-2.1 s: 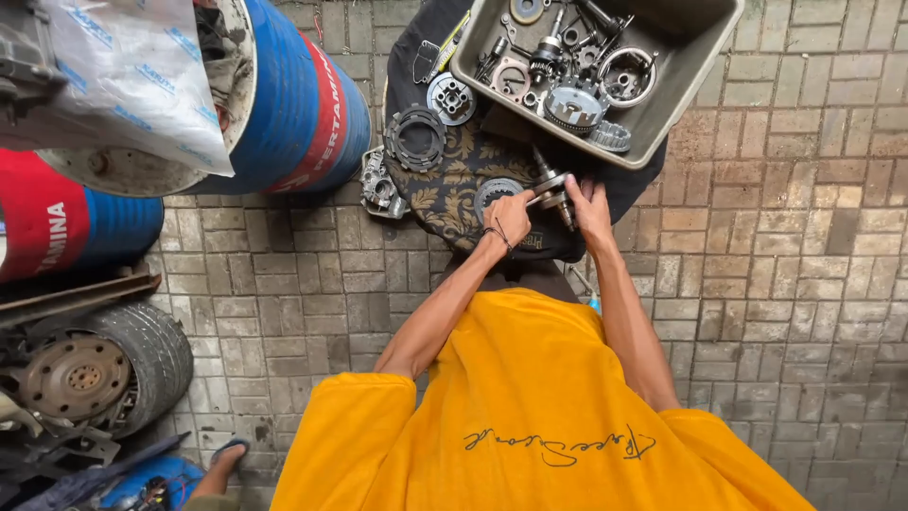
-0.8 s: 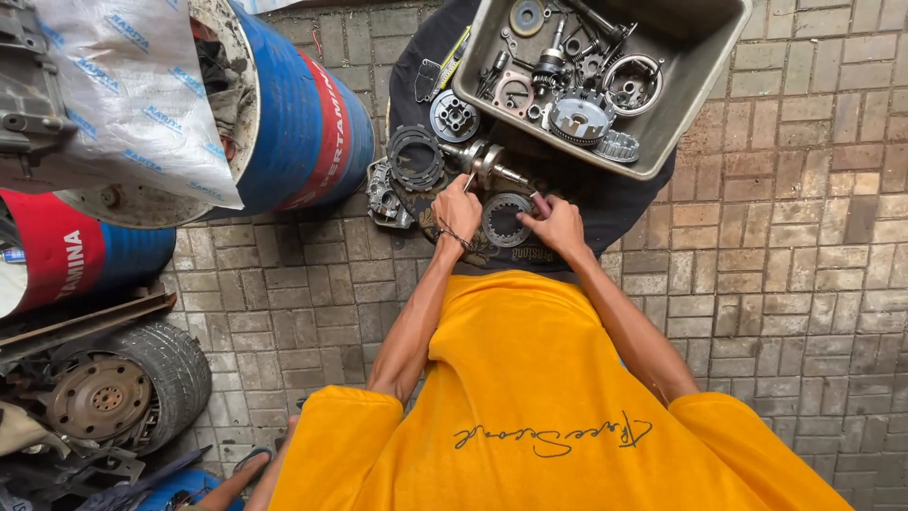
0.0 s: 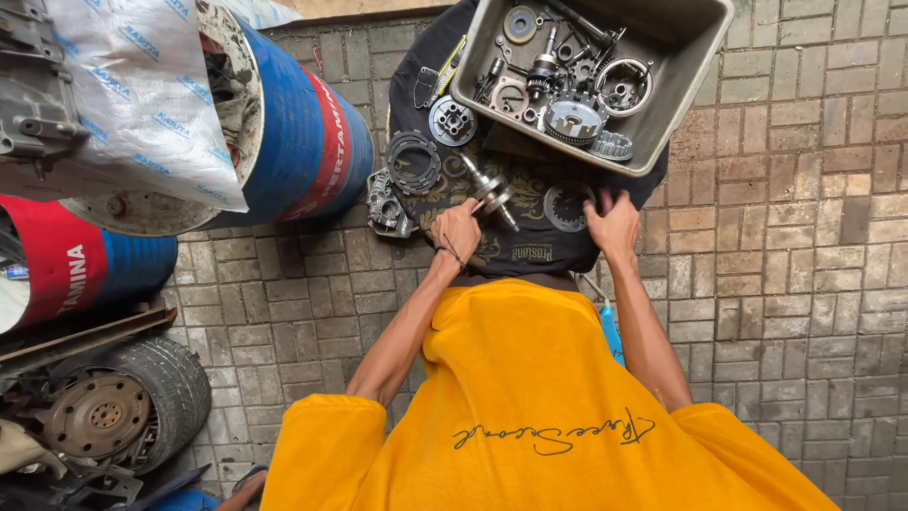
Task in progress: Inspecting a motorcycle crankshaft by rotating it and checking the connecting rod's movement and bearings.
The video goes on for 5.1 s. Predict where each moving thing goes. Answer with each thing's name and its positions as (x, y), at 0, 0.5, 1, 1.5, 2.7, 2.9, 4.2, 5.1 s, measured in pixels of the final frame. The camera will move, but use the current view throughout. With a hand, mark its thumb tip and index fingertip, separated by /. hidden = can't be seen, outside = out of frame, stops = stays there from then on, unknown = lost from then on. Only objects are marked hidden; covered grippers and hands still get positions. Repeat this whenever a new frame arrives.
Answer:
reddish folded sandpaper: (606, 199) (541, 191) (530, 192) (543, 184) (526, 192) (533, 190) (522, 195) (548, 185)
left hand: (467, 216)/(475, 209) (482, 221)/(476, 216) (482, 217)/(480, 199) (507, 204)/(488, 200) (502, 209)/(488, 201) stops
right hand: (589, 204)/(605, 201) (531, 192)/(532, 192) (494, 202)/(518, 197) (536, 192)/(536, 175) (518, 208)/(505, 198) (521, 204)/(509, 195) (528, 191)/(517, 194) (546, 188)/(548, 178)

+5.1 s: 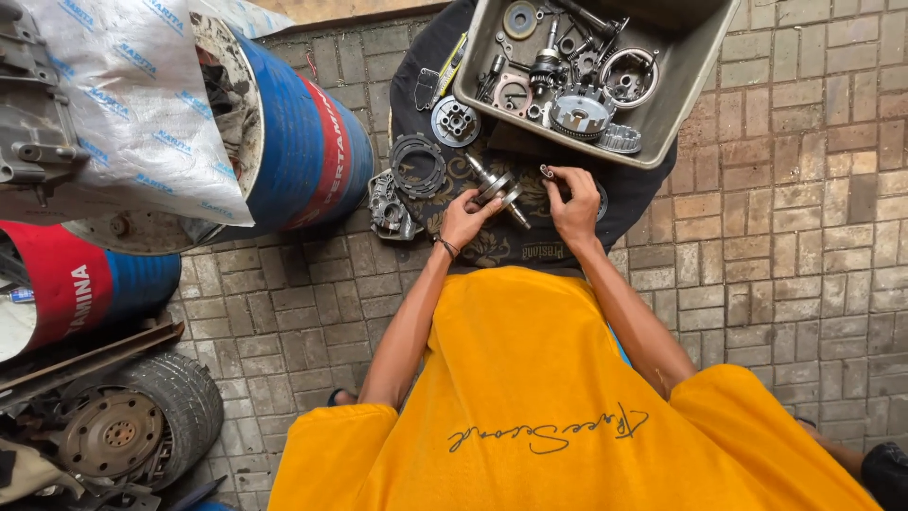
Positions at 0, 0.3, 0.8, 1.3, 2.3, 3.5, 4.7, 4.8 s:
reddish folded sandpaper: (548, 173) (542, 191) (522, 182) (532, 178) (530, 178) (521, 181) (532, 178) (532, 179)
right hand: (546, 177)/(547, 166) (540, 185)/(550, 172) (527, 185)/(519, 177) (521, 192)/(505, 183) (519, 191)/(506, 190) (515, 197)/(502, 196) (520, 194)/(507, 188) (519, 195)/(506, 188)

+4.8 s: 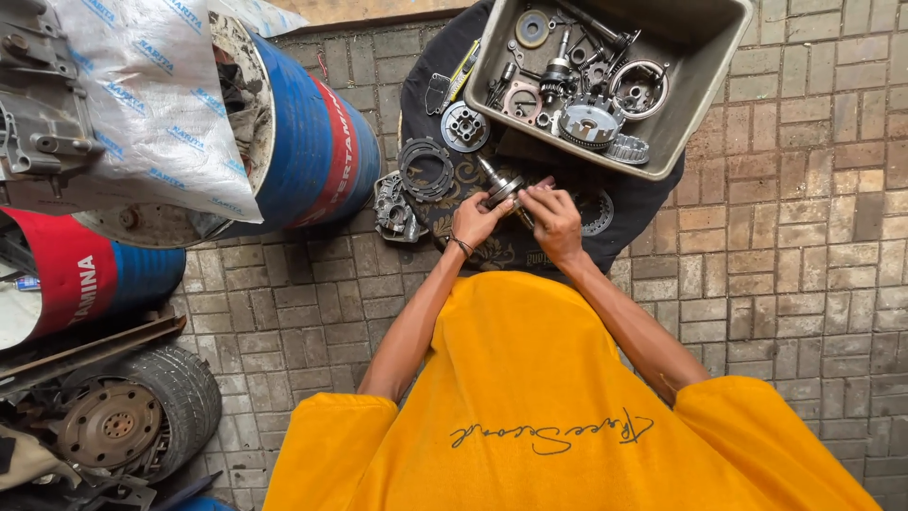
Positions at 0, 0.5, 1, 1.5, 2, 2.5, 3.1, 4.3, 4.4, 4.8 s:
reddish folded sandpaper: (543, 185) (543, 185) (530, 191) (549, 171) (541, 189) (526, 196) stops
left hand: (512, 206)/(493, 200) (511, 205)/(492, 200) (511, 204)/(492, 200) (508, 208)/(491, 201) (488, 220)/(477, 208) (493, 217)/(475, 210) stops
right hand: (530, 200)/(517, 193) (531, 200)/(518, 192) (532, 198)/(518, 190) (552, 175)/(546, 161) (535, 192)/(534, 175) (527, 200)/(525, 193) (520, 202)/(513, 196) (517, 205)/(509, 197) (520, 204)/(513, 196) (517, 211)/(508, 203)

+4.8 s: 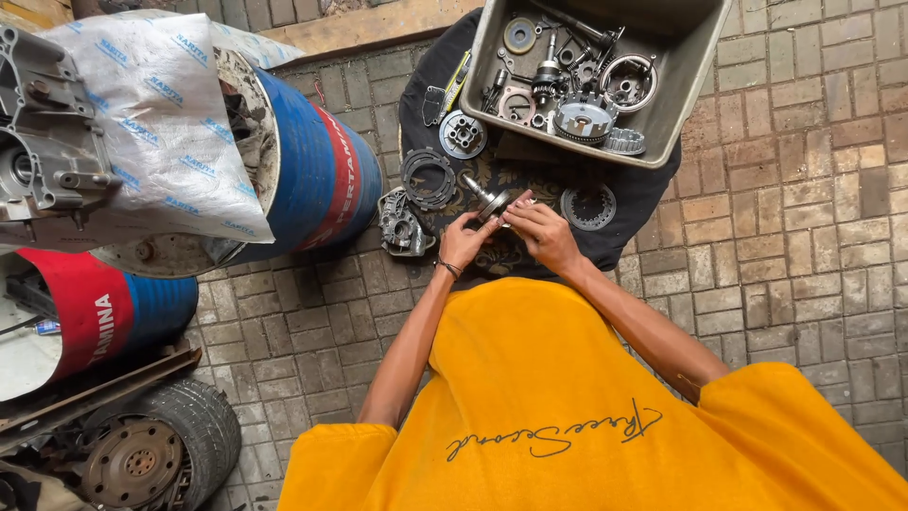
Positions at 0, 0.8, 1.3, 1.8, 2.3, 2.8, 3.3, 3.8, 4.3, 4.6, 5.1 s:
steel crankshaft with connecting rod: (495, 204) (493, 206) (494, 204) (494, 208) (484, 216) (476, 225) (474, 224) (475, 223) (472, 222) (470, 218) (475, 227)
reddish folded sandpaper: (518, 202) (515, 201) (556, 186) (542, 200) (519, 209) (514, 210) (495, 215) (499, 215) (491, 217) (488, 214) (496, 219)
left hand: (498, 223)/(480, 217) (495, 221)/(479, 217) (493, 214)/(479, 214) (492, 217)/(483, 234) (479, 231)/(472, 238) (485, 230)/(470, 244) (485, 230)/(469, 247) (487, 231)/(470, 249) (488, 229)/(470, 249) (488, 228)/(470, 250) (487, 238)/(470, 252)
right hand: (514, 216)/(506, 209) (509, 219)/(499, 213) (562, 181)/(555, 178) (535, 209)/(544, 202) (526, 212)/(520, 207) (515, 218)/(516, 212) (505, 224)/(500, 217) (500, 222)/(501, 217) (497, 222)/(495, 219) (499, 220)/(492, 219) (505, 224)/(484, 222)

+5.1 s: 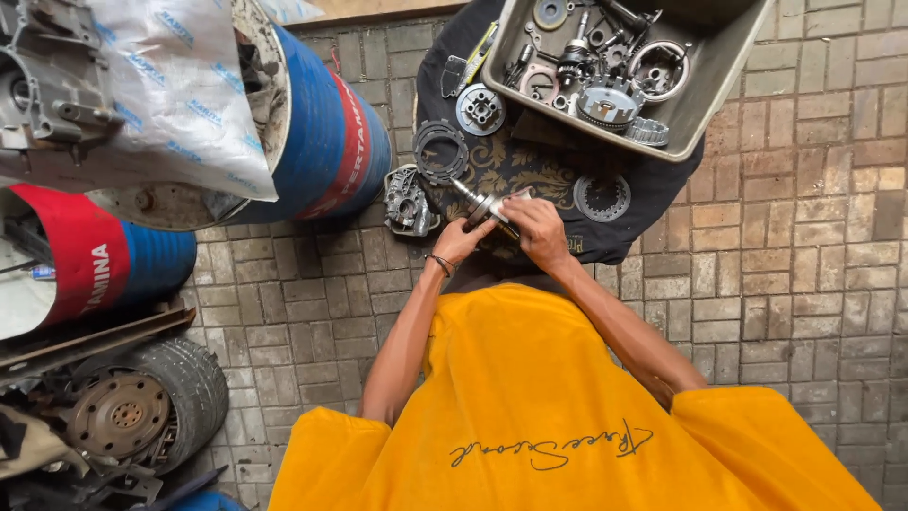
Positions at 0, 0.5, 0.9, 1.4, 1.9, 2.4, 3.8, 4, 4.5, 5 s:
steel crankshaft with connecting rod: (485, 210) (482, 211) (482, 209) (482, 208) (485, 201) (489, 204) (487, 210) (487, 203) (490, 206) (500, 189)
reddish folded sandpaper: (509, 203) (506, 204) (504, 208) (503, 209) (507, 196) (514, 199) (553, 190) (557, 213) (556, 216) (555, 188)
left hand: (497, 222)/(478, 236) (495, 226)/(478, 238) (495, 224)/(478, 236) (492, 225)/(479, 235) (492, 222)/(480, 232) (489, 226)/(479, 234) (489, 215)/(472, 223) (507, 195)/(467, 203) (507, 207)/(481, 184) (509, 206)/(493, 182)
right hand: (518, 209)/(497, 205) (516, 211)/(496, 208) (511, 217)/(495, 214) (512, 220)/(495, 215) (513, 207)/(496, 201) (525, 206)/(507, 202) (550, 196)/(548, 185) (549, 201)/(560, 197) (545, 210)/(555, 198) (542, 196)/(546, 186)

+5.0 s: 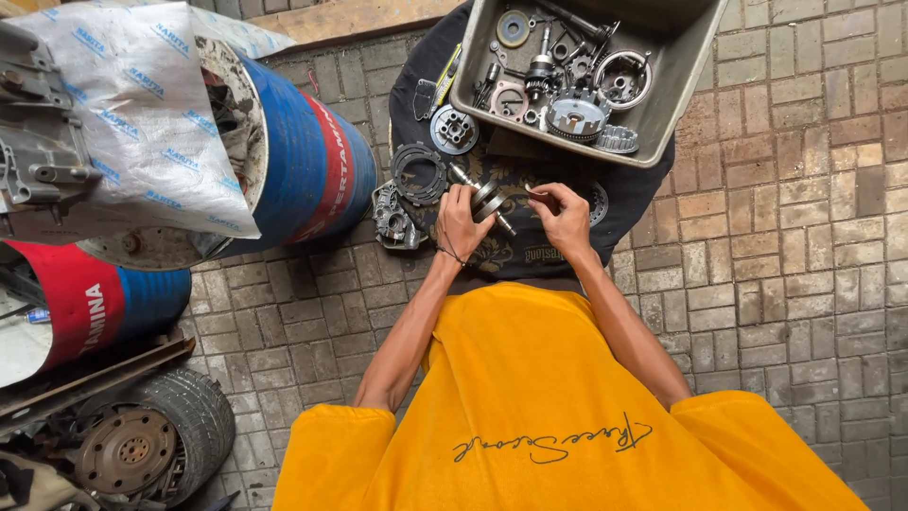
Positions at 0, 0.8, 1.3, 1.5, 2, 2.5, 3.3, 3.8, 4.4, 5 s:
reddish folded sandpaper: (539, 196) (492, 203) (501, 198) (497, 195) (500, 201) (495, 202) (496, 204) (495, 197) (533, 188) hidden
left hand: (496, 216)/(477, 194) (494, 213)/(480, 192) (494, 219)/(475, 203) (494, 216)/(475, 203) (491, 216)/(473, 200) (491, 218)/(470, 204) (489, 223)/(467, 210) (488, 227)/(465, 213) (488, 225)/(461, 212) (499, 204)/(489, 181)
right hand: (527, 205)/(530, 194) (500, 211)/(491, 206) (503, 207)/(496, 203) (502, 209)/(495, 203) (503, 206)/(493, 203) (495, 213)/(487, 207) (495, 214)/(489, 208) (500, 212)/(490, 207) (532, 196)/(528, 176) (508, 225)/(516, 224)

